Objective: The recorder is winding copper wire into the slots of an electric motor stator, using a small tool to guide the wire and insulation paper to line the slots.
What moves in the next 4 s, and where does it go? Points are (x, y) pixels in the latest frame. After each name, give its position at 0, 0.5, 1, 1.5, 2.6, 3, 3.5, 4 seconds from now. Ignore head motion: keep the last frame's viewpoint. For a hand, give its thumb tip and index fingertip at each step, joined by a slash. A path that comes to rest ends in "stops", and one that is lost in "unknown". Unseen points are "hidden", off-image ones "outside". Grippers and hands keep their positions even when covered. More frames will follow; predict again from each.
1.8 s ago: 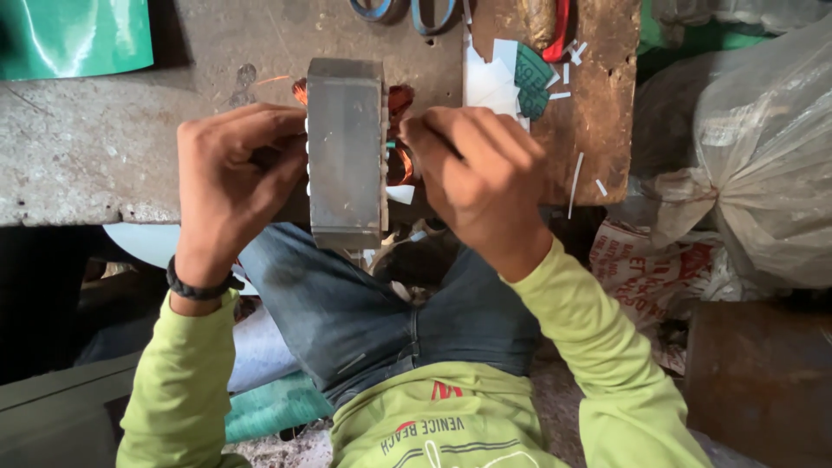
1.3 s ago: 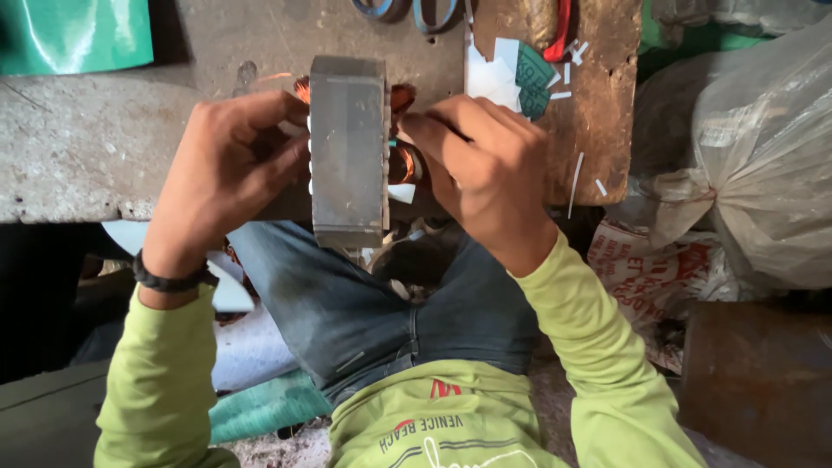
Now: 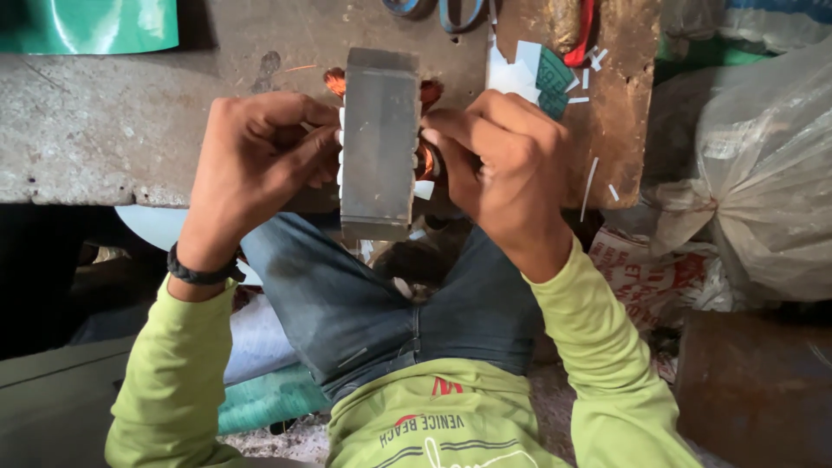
copper wire coil: hidden hidden (494, 136) (444, 188) (447, 185) (482, 177) (480, 149) (465, 162)
white insulation paper piece: (424, 190) (424, 190) (430, 159) (436, 127) hidden hidden hidden hidden
left hand: (336, 130)/(346, 127) (327, 127)/(342, 124) (330, 127)/(340, 124) (337, 129)/(343, 129) (334, 132)/(347, 129) (352, 140)/(335, 106) (356, 138)/(349, 107) (354, 151)/(351, 110)
right hand: (431, 128)/(432, 114) (435, 126)/(431, 115) (425, 183)/(422, 177) (460, 139)/(471, 146) (441, 127)/(448, 112) (458, 144)/(458, 151) (508, 110)/(495, 150) (470, 212)/(477, 179)

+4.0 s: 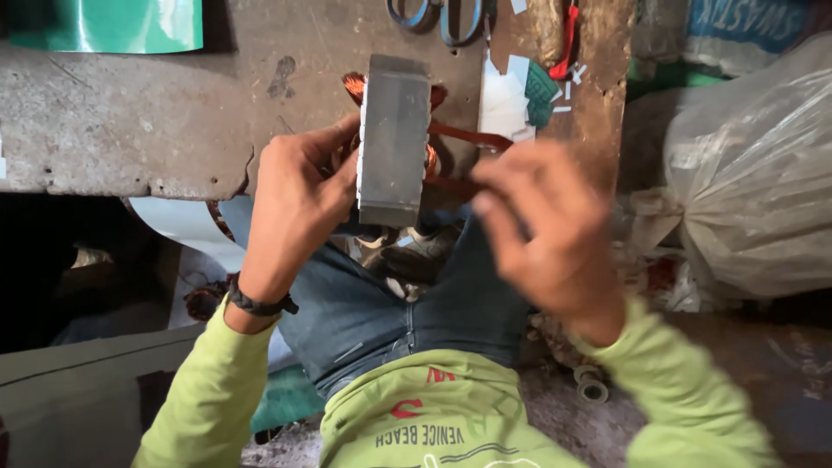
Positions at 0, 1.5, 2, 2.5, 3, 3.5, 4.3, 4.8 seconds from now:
copper wire coil: (474, 156) (483, 158) (492, 149) (486, 136) (487, 138) (464, 149) (434, 156) (426, 158)
left hand: (375, 145)/(372, 109) (373, 136)/(375, 101) (374, 141)/(376, 106) (372, 137)/(376, 106) (370, 139)/(372, 105) (369, 136)/(374, 109) (381, 150)/(384, 166) (337, 140)/(329, 177)
right hand: (479, 200)/(486, 169) (536, 131)/(522, 162) (519, 230)/(488, 172) (556, 151)/(540, 106) (549, 153)/(528, 115) (527, 140)/(506, 110) (464, 198)/(425, 173) (433, 206)/(426, 150)

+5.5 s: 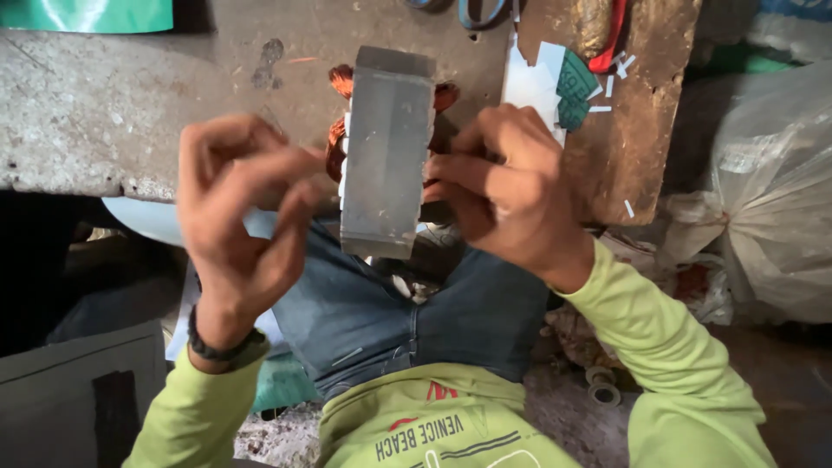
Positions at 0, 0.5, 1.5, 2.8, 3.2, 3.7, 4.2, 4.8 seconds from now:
copper wire coil: (430, 159) (434, 148) (435, 153) (433, 167) (441, 167) (434, 172) (433, 167) (426, 178)
left hand: (311, 178)/(313, 165) (324, 177)/(356, 155) (326, 175)/(345, 154) (311, 190)/(328, 157) (332, 169)/(345, 145) (321, 171)/(340, 149) (326, 177)/(334, 150) (298, 156)/(333, 157)
right hand: (422, 192)/(429, 164) (422, 199)/(429, 171) (426, 195)/(433, 173) (405, 218)/(421, 187) (422, 199)/(431, 186) (417, 211)/(427, 193) (416, 203)/(427, 187) (418, 210)/(425, 195)

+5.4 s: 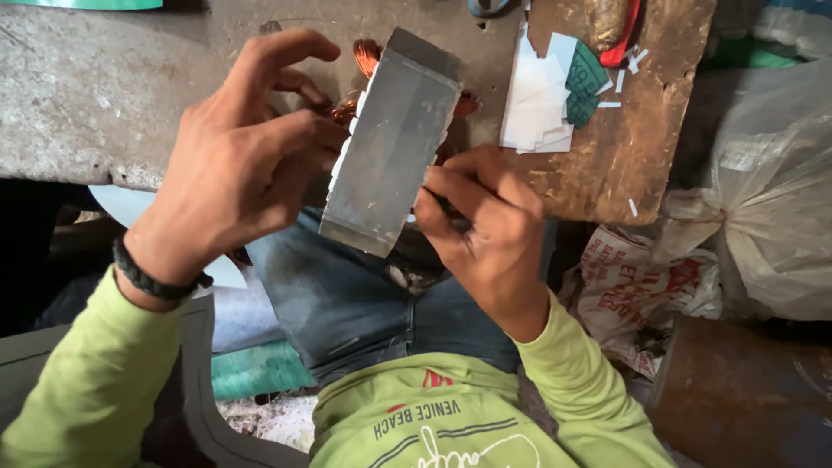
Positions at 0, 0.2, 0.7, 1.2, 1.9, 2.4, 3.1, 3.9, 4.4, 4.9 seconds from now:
grey motor stator with copper windings: (391, 142) (396, 138) (389, 137) (392, 138) (392, 135) (384, 137) (385, 135) (371, 112) (362, 113) (360, 112)
copper wire coil: (345, 113) (345, 113) (337, 116) (341, 114) (343, 109) (334, 114) (330, 118) (334, 81) stops
red-handled screwdriver: (625, 32) (625, 32) (625, 32) (625, 32) (625, 32) (625, 32) (625, 32) (632, 23) (508, 241) hidden
left hand: (310, 159)/(334, 146) (324, 159)/(341, 143) (292, 150)/(322, 159) (332, 156)/(340, 143) (326, 151)/(334, 144) (310, 145)/(322, 147) (324, 233)/(327, 178) (290, 129)/(319, 111) (306, 110)/(324, 97) (313, 118)/(319, 100)
right hand: (417, 192)/(430, 175) (422, 191)/(434, 174) (418, 189)/(427, 175) (419, 188)/(433, 172) (421, 186)/(429, 178) (412, 188)/(422, 173) (564, 113)/(557, 111) (642, 2)/(666, 2) (508, 249)/(492, 192) (403, 205)/(384, 181)

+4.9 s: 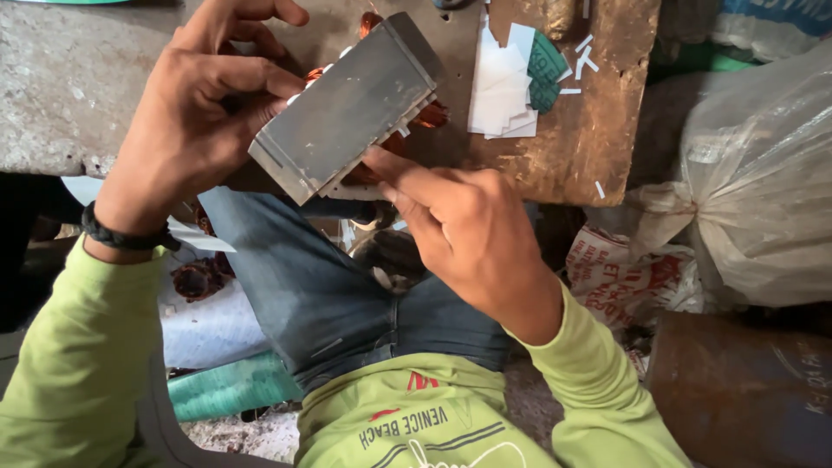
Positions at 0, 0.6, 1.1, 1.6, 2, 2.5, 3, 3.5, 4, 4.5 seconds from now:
grey motor stator with copper windings: (347, 108) (351, 117) (348, 118) (353, 123) (365, 119) (362, 119) (368, 115) stops
copper wire coil: (317, 75) (317, 84) (317, 84) (319, 92) (330, 87) (325, 87) (326, 87) (321, 91) (327, 92) (328, 88)
red-handled screwdriver: hidden hidden hidden hidden hidden (631, 65) (585, 48) stops
white insulation paper piece: hidden hidden hidden hidden hidden hidden hidden hidden (516, 148) (527, 185)
left hand: (303, 114)/(309, 96) (305, 123)/(301, 108) (306, 119)/(298, 120) (289, 157)/(305, 128) (273, 195)/(299, 139) (297, 192)/(298, 135) (308, 186)/(300, 135) (311, 190)/(300, 133) (300, 202)/(302, 145) (306, 191)/(305, 141)
right hand: (391, 194)/(372, 171) (417, 192)/(385, 152) (394, 193)/(380, 170) (431, 217)/(408, 159) (431, 229)/(401, 179) (615, 47)/(624, 15) (391, 179)/(392, 171) (382, 198)/(376, 185) (514, 191)/(539, 144) (533, 203)/(524, 183)

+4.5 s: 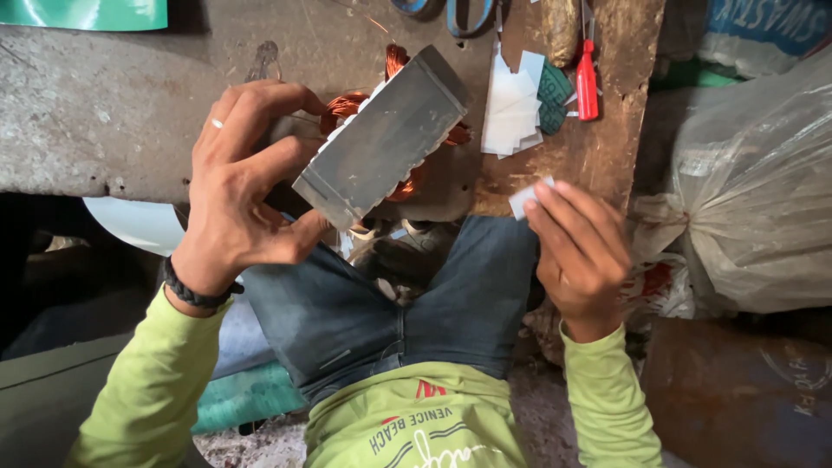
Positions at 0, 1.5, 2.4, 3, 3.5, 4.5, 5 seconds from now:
grey motor stator with copper windings: (382, 137) (389, 133) (391, 140) (382, 133) (384, 140) (369, 130) (404, 113)
copper wire coil: (345, 108) (346, 103) (352, 107) (344, 97) (342, 108) (340, 98) (365, 89)
left hand: (321, 205)/(322, 158) (323, 202)/(328, 146) (324, 204)/(329, 146) (322, 206)/(328, 127) (328, 209)/(333, 152) (317, 186)/(319, 144) (386, 128)/(351, 41)
right hand: (536, 215)/(528, 196) (393, 202)/(399, 195) (400, 198)/(401, 188) (399, 188)/(405, 185) (396, 195)/(403, 187) (393, 190)/(394, 173) (386, 194)/(393, 172)

